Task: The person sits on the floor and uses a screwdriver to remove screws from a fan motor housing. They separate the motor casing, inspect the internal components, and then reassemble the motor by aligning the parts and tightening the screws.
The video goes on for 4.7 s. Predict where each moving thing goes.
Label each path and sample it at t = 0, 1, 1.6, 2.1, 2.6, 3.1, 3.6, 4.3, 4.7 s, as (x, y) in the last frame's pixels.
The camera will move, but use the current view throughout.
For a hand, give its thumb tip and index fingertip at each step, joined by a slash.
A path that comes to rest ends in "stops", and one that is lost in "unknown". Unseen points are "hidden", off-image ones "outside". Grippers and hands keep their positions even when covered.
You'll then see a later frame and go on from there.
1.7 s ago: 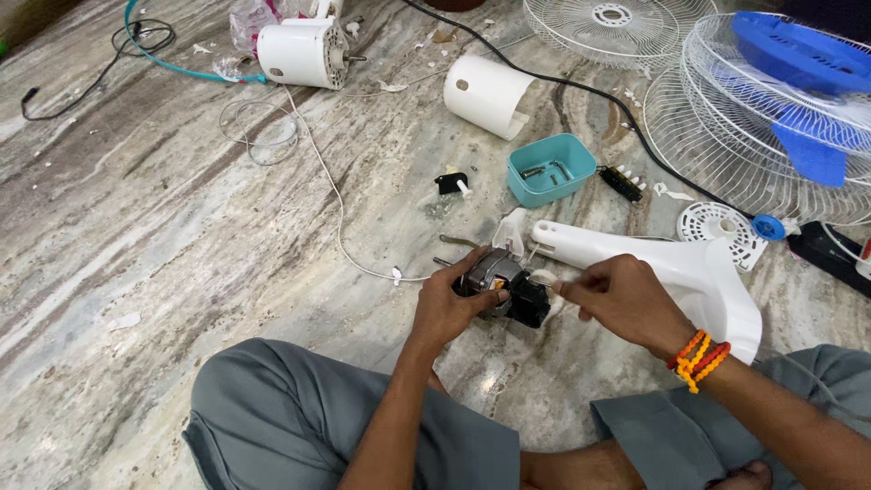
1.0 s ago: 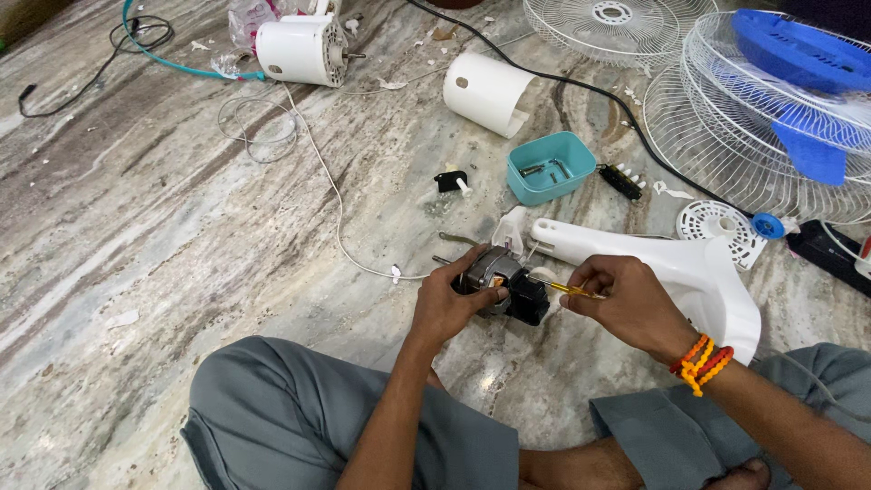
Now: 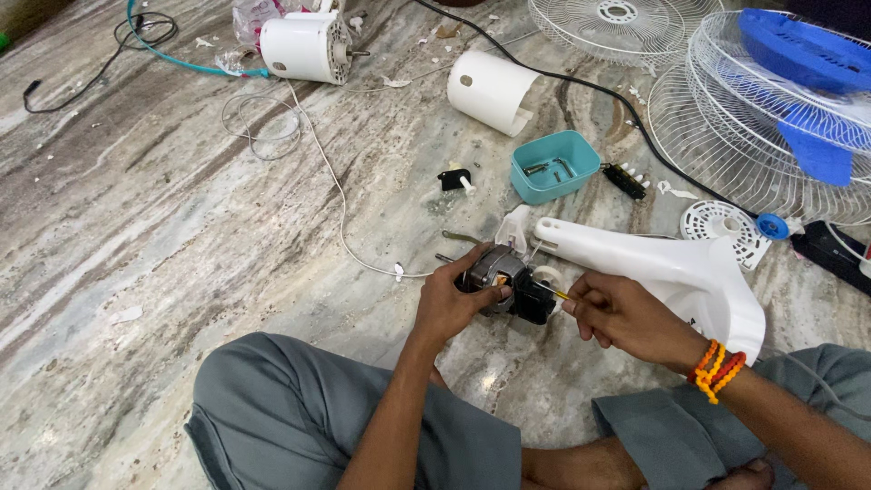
yellow-handled screwdriver: (561, 294) (545, 266) (556, 259) (562, 262) (595, 276) (606, 287) (595, 295) (589, 306) (600, 254)
black plastic gearbox: (533, 299) (534, 302) (536, 305) (538, 300) (560, 314) (572, 316) (563, 325) (543, 331) (537, 337)
right hand: (565, 308)/(570, 312) (534, 284)/(550, 277) (541, 284)/(549, 282) (548, 285)/(559, 281) (569, 296)/(581, 296) (583, 304)/(588, 303) (575, 309)/(577, 306) (565, 324)/(563, 316) (571, 262)/(566, 266)

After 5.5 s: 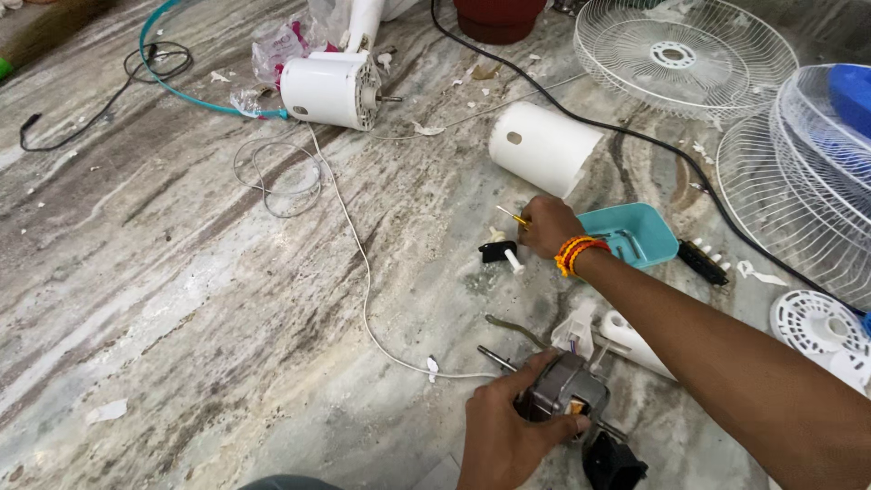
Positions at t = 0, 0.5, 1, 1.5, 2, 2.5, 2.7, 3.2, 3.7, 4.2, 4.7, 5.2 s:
grey metal fan motor: (565, 395) (567, 383) (578, 394) (580, 404) (575, 402) (584, 409) (584, 411) (583, 409) (582, 392) (584, 395) (585, 399) (578, 398)
yellow-handled screwdriver: (519, 219) (533, 208) (671, 395) (613, 420) (609, 382) (622, 395) (628, 401) (644, 415) (645, 416) (647, 416) (648, 416) (611, 377)
left hand: (588, 427)/(557, 353) (585, 423)/(560, 349) (599, 425)/(564, 350) (582, 409)/(569, 362) (586, 406)/(566, 359) (579, 399)/(555, 358) (580, 402)/(555, 360) (586, 426)/(533, 353) (573, 410)/(539, 355) (569, 410)/(533, 361) (564, 403)/(532, 361) (554, 403)/(523, 369)
right hand: (522, 235)/(527, 230) (527, 221)/(542, 221) (617, 411)/(627, 388) (572, 451)/(610, 388) (574, 452)/(602, 376) (582, 463)/(606, 383) (585, 465)/(607, 384) (582, 462)/(609, 381) (606, 455)/(608, 351) (626, 443)/(623, 363) (615, 445)/(626, 376) (604, 450)/(623, 388)

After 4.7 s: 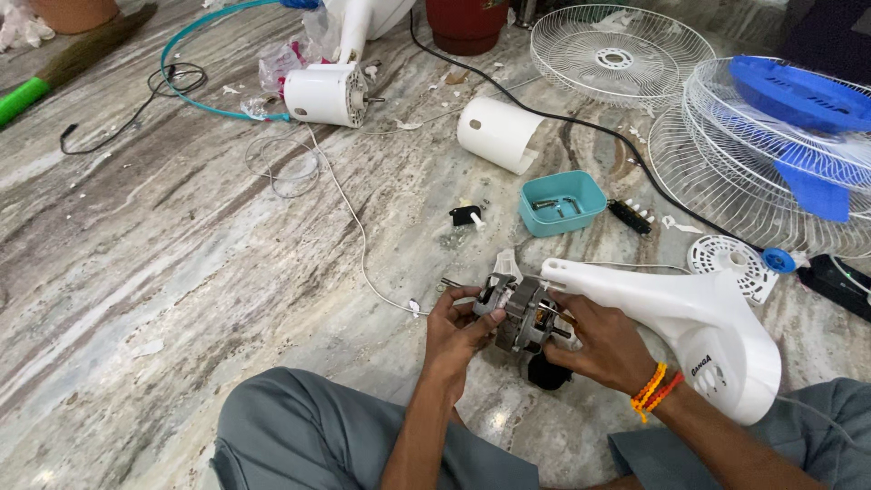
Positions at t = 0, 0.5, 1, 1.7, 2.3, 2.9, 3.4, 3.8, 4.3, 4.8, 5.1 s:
yellow-handled screwdriver: (569, 324) (544, 302) (556, 312) (572, 326) (572, 319) (578, 309) (580, 314) (578, 311) (581, 314) (567, 302) (563, 302)
left hand: (502, 313)/(482, 291) (498, 319)/(476, 300) (476, 322)/(485, 306) (536, 329)/(509, 306) (548, 342)/(509, 306) (545, 333)/(517, 284) (531, 312)/(509, 300) (522, 307)/(500, 298) (512, 301)/(498, 290) (495, 290)/(494, 294) (510, 306)/(481, 309)
right hand: (546, 349)/(552, 297) (542, 359)/(553, 309) (551, 364)/(563, 315) (535, 368)/(566, 317) (539, 361)/(553, 301) (544, 359)/(553, 298) (537, 358)/(557, 298) (534, 354)/(561, 294) (534, 354)/(560, 317) (531, 348)/(558, 291) (536, 351)/(559, 292)

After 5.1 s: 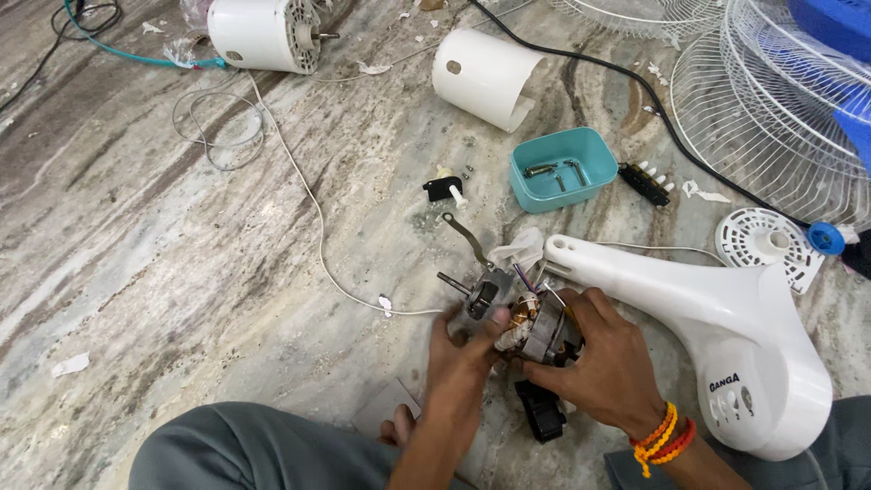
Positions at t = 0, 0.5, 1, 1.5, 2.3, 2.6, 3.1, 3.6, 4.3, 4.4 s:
grey metal fan motor: (527, 320) (521, 323) (519, 324) (514, 322) (520, 321) (518, 323) (521, 328) (521, 337) stops
yellow-handled screwdriver: (563, 305) (565, 313) (560, 304) (558, 308) (570, 313) (568, 318) (584, 328) (586, 336) (585, 342) (581, 335)
left hand: (498, 312)/(466, 305) (526, 327)/(501, 312) (496, 312)/(482, 316) (484, 306)/(474, 315) (506, 314)/(513, 327) (498, 315)/(510, 325) (436, 304)/(472, 329) (454, 295)/(486, 298) (483, 296)/(506, 316) (477, 295)/(505, 309)
right hand: (528, 366)/(559, 291) (522, 371)/(555, 295) (512, 370)/(552, 304) (506, 369)/(552, 304) (513, 365)/(561, 315) (507, 373)/(558, 314) (521, 374)/(566, 315) (521, 384)/(558, 309) stops

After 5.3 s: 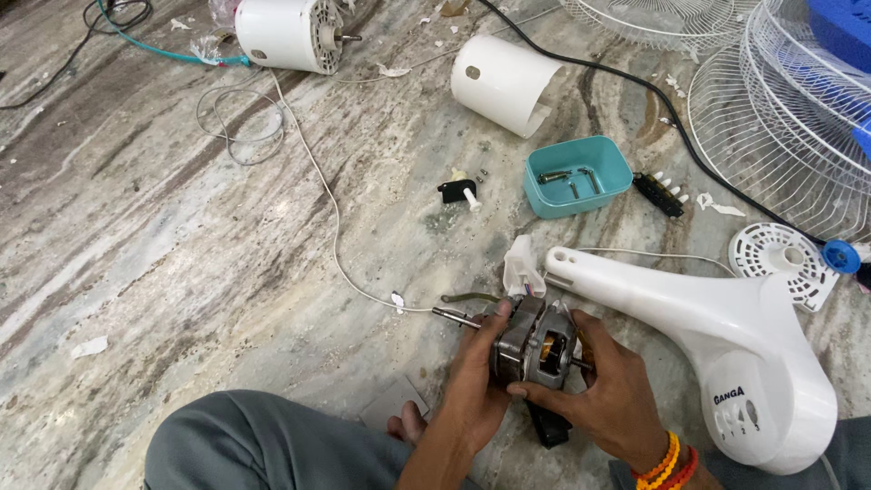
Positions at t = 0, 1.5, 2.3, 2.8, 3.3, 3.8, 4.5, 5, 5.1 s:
grey metal fan motor: (532, 344) (543, 333) (550, 339) (569, 340) (558, 336) stops
yellow-handled screwdriver: (584, 348) (595, 323) (601, 320) (629, 319) (612, 323) (611, 321) (619, 322) (614, 328) (614, 329)
left hand: (497, 308)/(511, 311) (527, 322)/(531, 322) (501, 310)/(535, 334) (536, 321)/(540, 335) (513, 313)/(523, 340) (512, 317)/(518, 342) (521, 322)/(517, 333) (528, 321)/(519, 339) (530, 323)/(532, 349)
right hand: (515, 390)/(562, 310) (537, 370)/(566, 289) (543, 364)/(562, 297) (571, 340)/(583, 307) (548, 351)/(574, 302) (548, 349)/(574, 303) (559, 348)/(581, 302) (559, 355)/(575, 304) (557, 354)/(574, 304)

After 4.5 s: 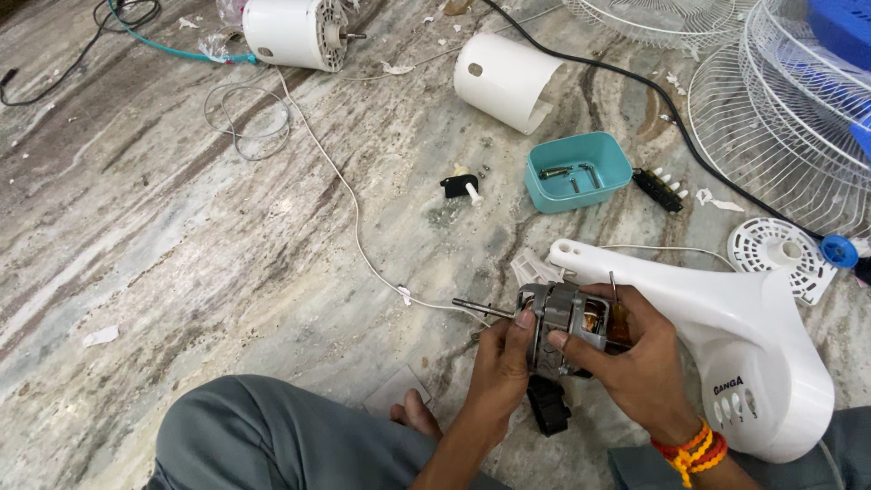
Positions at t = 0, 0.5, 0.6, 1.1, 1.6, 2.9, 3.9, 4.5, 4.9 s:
grey metal fan motor: (561, 328) (557, 332) (557, 332) (561, 324) (548, 320) (548, 326) (544, 330) (540, 334) (545, 338)
yellow-handled screwdriver: (616, 313) (612, 320) (611, 320) (617, 314) (612, 328) (616, 330) (614, 340) hidden hidden
left hand: (521, 315)/(518, 327) (527, 313)/(519, 333) (530, 316)/(532, 343) (549, 337)/(539, 329) (535, 323)/(519, 318) (532, 318)/(527, 321) (504, 313)/(522, 332) (501, 313)/(518, 331) (492, 308)/(532, 322)
right hand: (558, 339)/(580, 295) (558, 346)/(574, 297) (556, 345)/(573, 297) (570, 330)/(578, 297) (567, 328)/(572, 310) (570, 356)/(579, 293) (550, 361)/(568, 286) (532, 369)/(558, 291) (528, 371)/(550, 306)

